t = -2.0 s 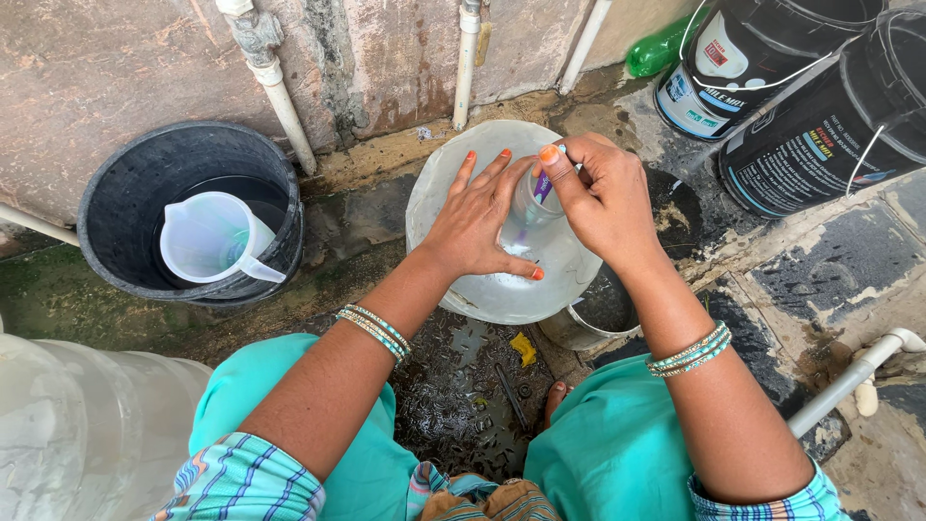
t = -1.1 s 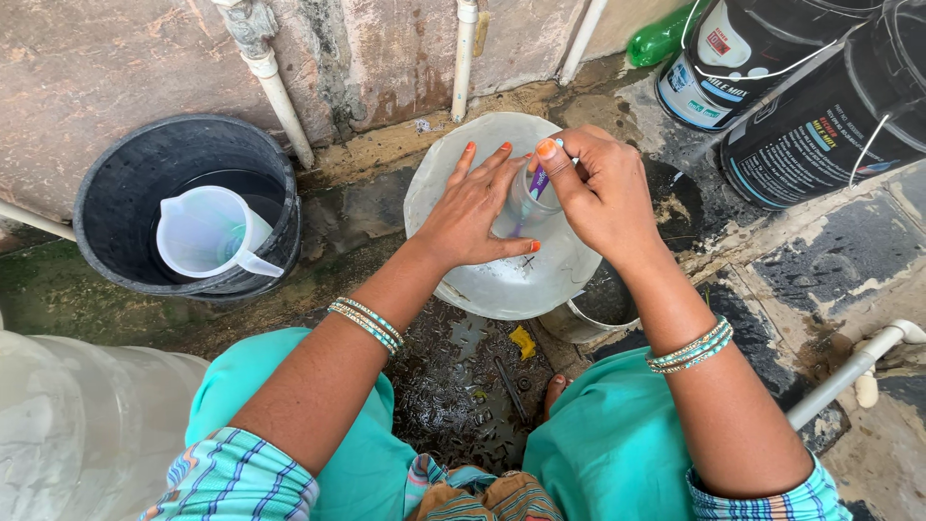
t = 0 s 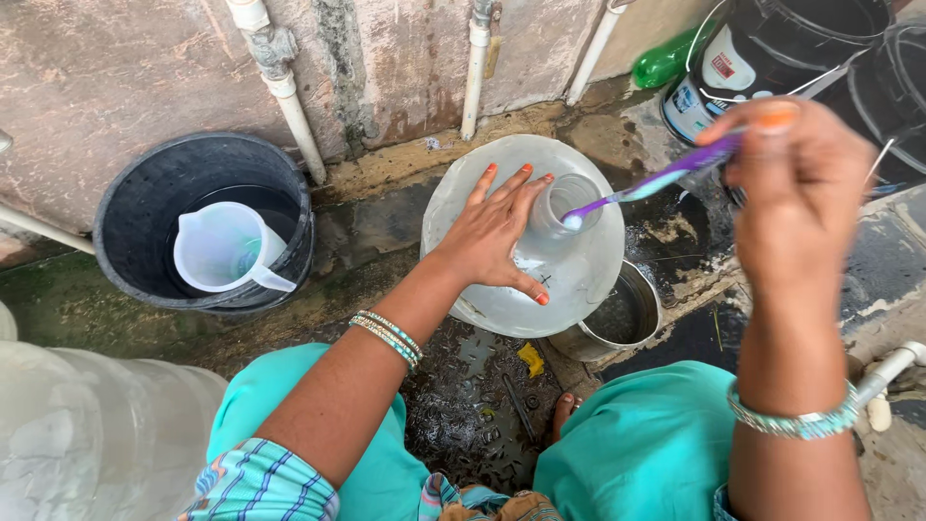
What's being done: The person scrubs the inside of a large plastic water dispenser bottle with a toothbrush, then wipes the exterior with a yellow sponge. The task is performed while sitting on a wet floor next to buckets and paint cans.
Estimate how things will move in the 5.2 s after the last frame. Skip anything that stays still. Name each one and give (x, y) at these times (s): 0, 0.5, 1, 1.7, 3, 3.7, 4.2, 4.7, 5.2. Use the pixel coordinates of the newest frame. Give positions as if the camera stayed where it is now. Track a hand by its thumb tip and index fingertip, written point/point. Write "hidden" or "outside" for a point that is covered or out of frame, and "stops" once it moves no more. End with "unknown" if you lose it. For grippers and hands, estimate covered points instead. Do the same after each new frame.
large translucent water dispenser bottle: (522, 236) (521, 241) (515, 239) (517, 239) (512, 243) (508, 236) (496, 236) (507, 244) (515, 246)
purple and teal toothbrush: (654, 182) (570, 215) (564, 214) (558, 214) (635, 200) (552, 202) (549, 201) (553, 215) (571, 217)
left hand: (544, 312)/(546, 179) (527, 285)/(541, 185) (516, 269)/(534, 180) (558, 264)/(544, 181) (528, 273)/(532, 183) (553, 250)/(540, 166) (532, 258)/(522, 164) (538, 309)/(540, 177) (537, 317)/(551, 186)
right hand: (756, 107)/(716, 142) (590, 165)/(581, 183) (575, 168)/(569, 188) (559, 171)/(561, 191) (693, 149)/(655, 182) (552, 175)/(554, 190) (559, 166)/(553, 184) (561, 169)/(559, 189) (583, 167)/(578, 190)

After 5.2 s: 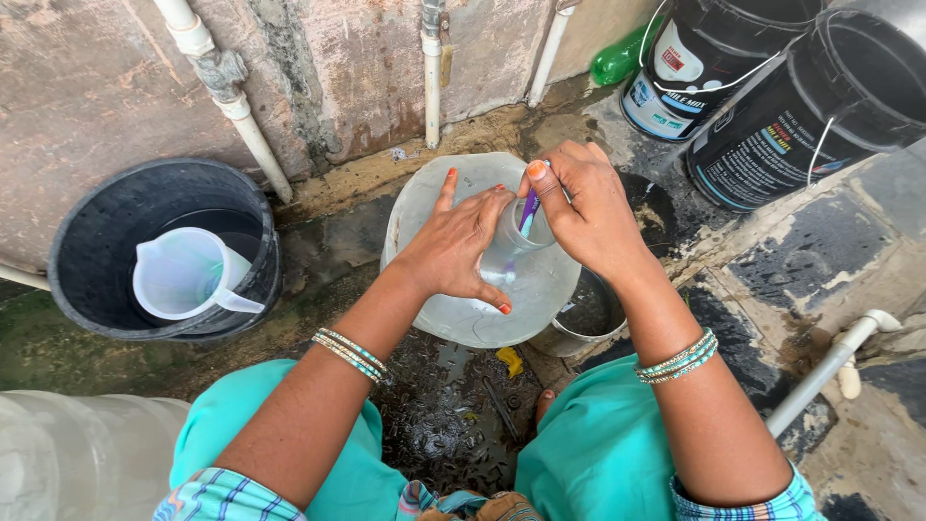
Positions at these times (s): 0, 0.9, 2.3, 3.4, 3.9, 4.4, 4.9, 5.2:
purple and teal toothbrush: (527, 219) (530, 202) (530, 214) (519, 212) (531, 210) (560, 199) (545, 207) (541, 194)
left hand: (507, 319)/(510, 189) (506, 313)/(511, 186) (492, 266)/(511, 186) (492, 274)/(508, 185) (500, 274)/(517, 195) (489, 270)/(499, 187) (491, 276)/(495, 193) (493, 268)/(494, 186)
right hand: (532, 169)/(531, 192) (563, 140)/(545, 165) (531, 178)/(531, 190) (529, 157)/(527, 179) (550, 148)/(546, 175) (615, 141)/(596, 174) (590, 145)/(572, 173) (568, 154)/(553, 158)

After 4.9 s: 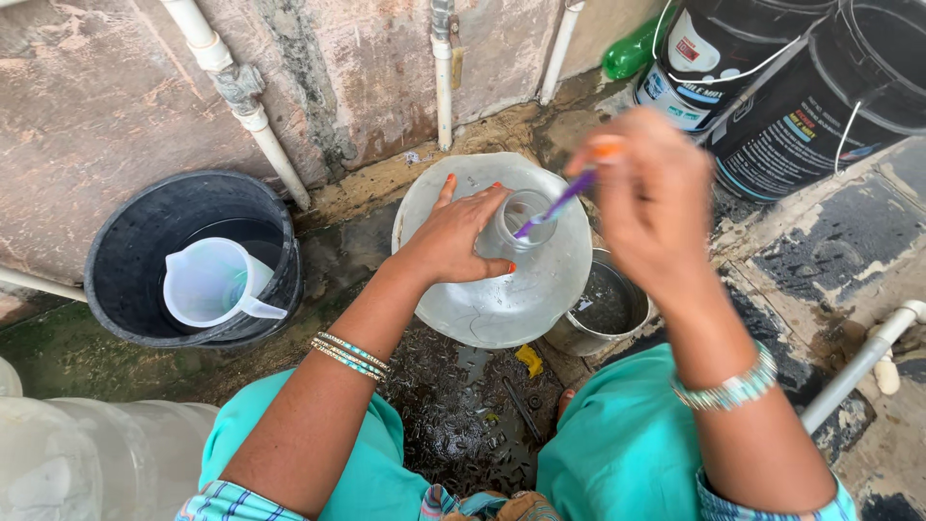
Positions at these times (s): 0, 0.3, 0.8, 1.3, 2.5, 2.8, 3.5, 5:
large translucent water dispenser bottle: (492, 250) (491, 247) (489, 241) (485, 243) (491, 242) (491, 243) (493, 245) (470, 249)
purple and teal toothbrush: (558, 204) (554, 191) (550, 184) (544, 191) (602, 170) (554, 180) (604, 184) (562, 196)
left hand: (507, 275)/(508, 192) (509, 267)/(507, 185) (511, 260)/(503, 177) (510, 266)/(503, 180) (529, 263)/(525, 178) (531, 262)/(526, 178) (532, 268)/(530, 183) (517, 266)/(524, 200)
right hand: (602, 140)/(584, 168) (580, 149)/(565, 154) (557, 151)/(553, 171) (553, 156)/(551, 168) (643, 126)/(630, 135) (562, 138)/(565, 149) (631, 148)/(623, 153) (572, 166)/(564, 181)

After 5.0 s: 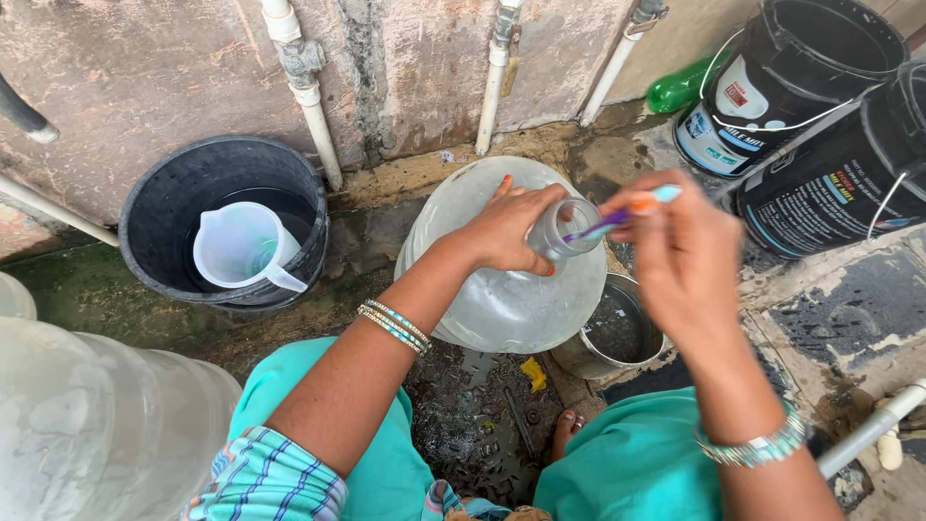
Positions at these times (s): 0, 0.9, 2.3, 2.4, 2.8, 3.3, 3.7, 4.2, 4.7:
purple and teal toothbrush: (618, 217) (682, 217) (598, 212) (616, 211) (603, 216) (613, 221) (649, 219) (595, 198) (650, 222)
left hand: (546, 280)/(563, 216) (552, 268)/(574, 190) (545, 269)/(580, 200) (543, 269)/(577, 202) (541, 268)/(576, 202) (548, 268)/(583, 197) (548, 265)/(583, 197) (558, 249)/(568, 171) (538, 277)/(582, 205)
right hand: (636, 189)/(620, 203) (731, 180)/(700, 197) (618, 174)/(605, 195) (655, 162)/(631, 184) (639, 177)/(622, 190) (638, 189)/(630, 197) (690, 190)/(672, 198) (615, 174)/(600, 192) (696, 181)/(664, 205)

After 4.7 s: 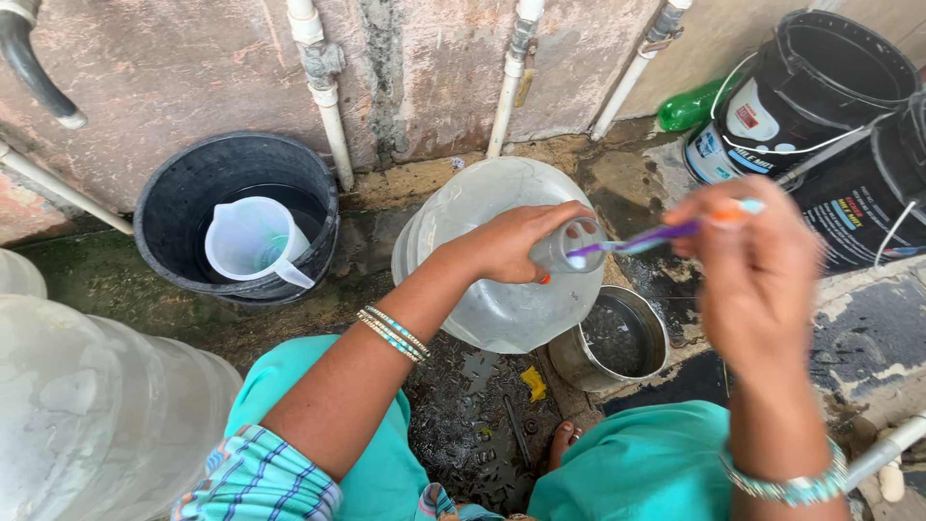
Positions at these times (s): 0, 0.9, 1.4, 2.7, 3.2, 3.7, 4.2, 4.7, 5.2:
large translucent water dispenser bottle: (499, 255) (501, 252) (508, 259) (471, 236) (469, 232) (463, 233) (458, 232) (460, 237) (471, 242)
purple and teal toothbrush: (658, 236) (593, 234) (591, 255) (610, 343) stops
left hand: (544, 285)/(591, 216) (528, 281)/(578, 219) (511, 292)/(572, 240) (503, 261)/(536, 199) (484, 283)/(526, 209) (490, 274)/(526, 205) (487, 270)/(518, 200) (501, 266)/(530, 200) (503, 258)/(530, 212)
right hand: (706, 197)/(674, 219) (604, 213)/(593, 226) (607, 238)/(601, 245) (508, 332)/(515, 326) (515, 335)/(524, 320) (525, 352)/(532, 345) (524, 332)/(524, 332) (521, 329)/(521, 329) (642, 327)/(649, 311)

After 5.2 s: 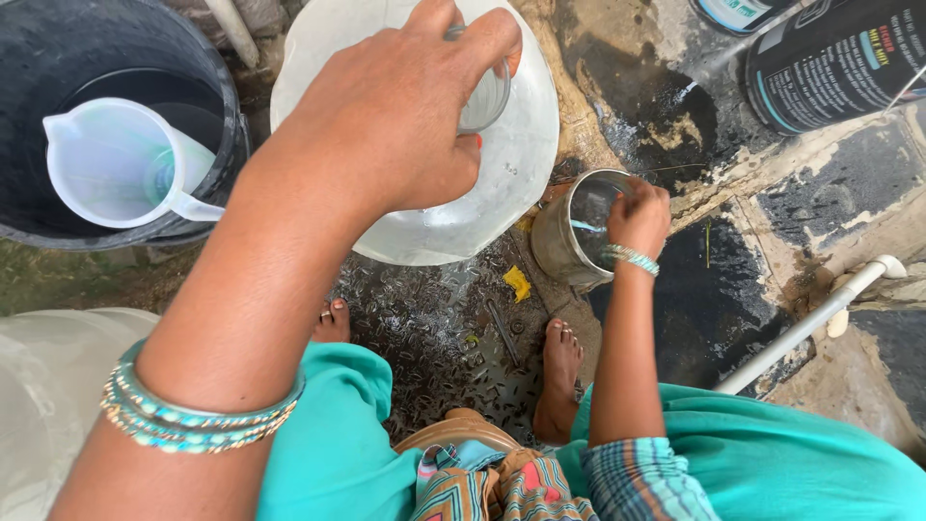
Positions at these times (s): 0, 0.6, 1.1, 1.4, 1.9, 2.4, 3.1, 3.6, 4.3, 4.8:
large translucent water dispenser bottle: (415, 123) (427, 119) (431, 127) (438, 125) (442, 116) (424, 114) (421, 146) (399, 198) (408, 197) (408, 197)
yellow sponge: (517, 282) (569, 233) (615, 189) (619, 181) (626, 168) (533, 67) (516, 122) (481, 149) (431, 142) (410, 174)
left hand: (464, 142)/(499, 65) (450, 159)/(495, 82) (444, 168)/(484, 100) (449, 171)/(496, 110) (490, 108)/(482, 44) (461, 83)/(450, 38) (422, 120)/(417, 56) (414, 196)/(373, 122) (441, 408)/(431, 399) (429, 422)/(429, 410)
right hand: (623, 197)/(631, 178) (501, 272)/(499, 256) (618, 167)/(609, 159) (581, 207)/(587, 199) (624, 151)/(635, 134) (508, 79)/(513, 50) (484, 108)/(490, 56) (458, 139)/(469, 81) (363, 210)/(380, 118) (354, 236)/(374, 146)

